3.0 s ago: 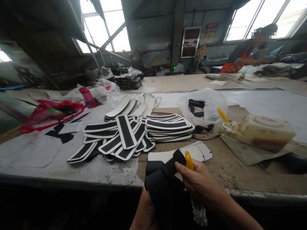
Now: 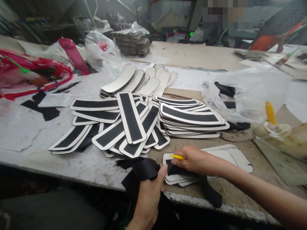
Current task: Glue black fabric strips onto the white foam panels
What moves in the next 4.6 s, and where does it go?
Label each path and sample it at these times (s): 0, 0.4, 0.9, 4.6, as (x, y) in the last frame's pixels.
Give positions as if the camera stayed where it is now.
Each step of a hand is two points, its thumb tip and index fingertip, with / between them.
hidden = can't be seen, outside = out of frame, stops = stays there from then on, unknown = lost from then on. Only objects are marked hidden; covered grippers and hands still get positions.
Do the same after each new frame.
yellow-handled glue brush: (185, 159) (222, 167) (252, 171) (301, 189)
bunch of black fabric strips: (140, 176) (143, 173) (144, 169) (141, 180)
black fabric strip: (199, 178) (196, 173) (194, 169) (216, 173)
white foam panel: (199, 165) (199, 165) (199, 165) (221, 177)
left hand: (167, 164)/(161, 173) (168, 166)/(163, 166) (169, 167)/(160, 162) (168, 180)/(157, 167)
right hand: (173, 162)/(182, 166) (207, 171)/(216, 175) (232, 163)/(234, 164) (276, 167)/(266, 168)

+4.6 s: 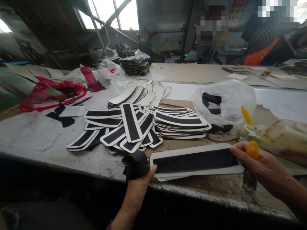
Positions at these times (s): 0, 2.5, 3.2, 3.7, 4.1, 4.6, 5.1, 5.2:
yellow-handled glue brush: (251, 165) (222, 157) (220, 164) (193, 164) (218, 162) (236, 164) (206, 184) (227, 194)
bunch of black fabric strips: (136, 166) (122, 162) (139, 164) (144, 166) (143, 166) (142, 167) (137, 165) (136, 164)
black fabric strip: (196, 161) (181, 154) (132, 115) stops
white foam panel: (197, 162) (182, 155) (132, 115) stops
left hand: (156, 164)/(150, 159) (140, 155)/(141, 155) (162, 165)/(155, 169) (161, 166)/(155, 175) (162, 167)/(155, 180) (163, 167)/(155, 181) unknown
right hand: (232, 149)/(233, 155) (213, 137)/(217, 152) (229, 141)/(211, 152) (190, 154)/(189, 161) (214, 155)/(214, 160) (227, 158)/(225, 159) (196, 180)/(193, 185) (212, 181)/(205, 187)

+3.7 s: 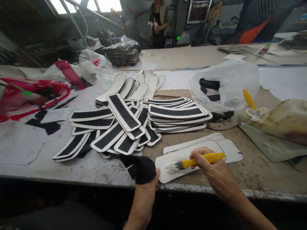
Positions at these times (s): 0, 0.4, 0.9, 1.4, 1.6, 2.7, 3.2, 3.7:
yellow-handled glue brush: (196, 162) (223, 156) (246, 158) (214, 189) (242, 201) (172, 175) (175, 183) (187, 210)
bunch of black fabric strips: (141, 169) (141, 170) (140, 170) (134, 169) (132, 169) hidden (146, 194) outside
black fabric strip: hidden hidden hidden hidden hidden hidden (146, 183) (156, 202)
left hand: (161, 168)/(155, 177) (163, 168)/(156, 182) (163, 168)/(156, 183) unknown
right hand: (193, 151)/(192, 159) (219, 149)/(219, 154) (235, 152)/(232, 153) (203, 186)/(199, 190) (223, 186)/(214, 194) (159, 176)/(172, 187) (150, 205)/(162, 193) (156, 217)/(157, 213)

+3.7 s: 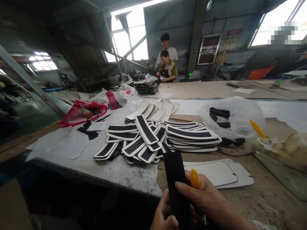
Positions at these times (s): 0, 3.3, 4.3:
yellow-handled glue brush: (196, 188) (248, 180) (192, 167)
bunch of black fabric strips: (178, 208) hidden (168, 171)
black fabric strip: (176, 182) (235, 165) (197, 174)
right hand: (177, 184)/(176, 194) (225, 168)/(232, 182) (188, 173)/(194, 175)

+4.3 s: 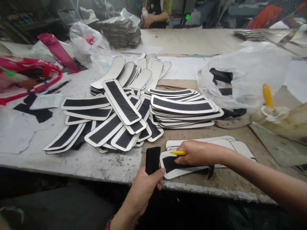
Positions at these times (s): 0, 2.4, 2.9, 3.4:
yellow-handled glue brush: (185, 153) (237, 153) (237, 149) (268, 157)
black fabric strip: (189, 162) (189, 162) (192, 161) (197, 165)
white foam panel: (197, 158) (197, 158) (202, 164) (213, 175)
right hand: (179, 162)/(187, 164) (221, 153)/(223, 151) (227, 151)/(227, 148) (248, 149)/(253, 159)

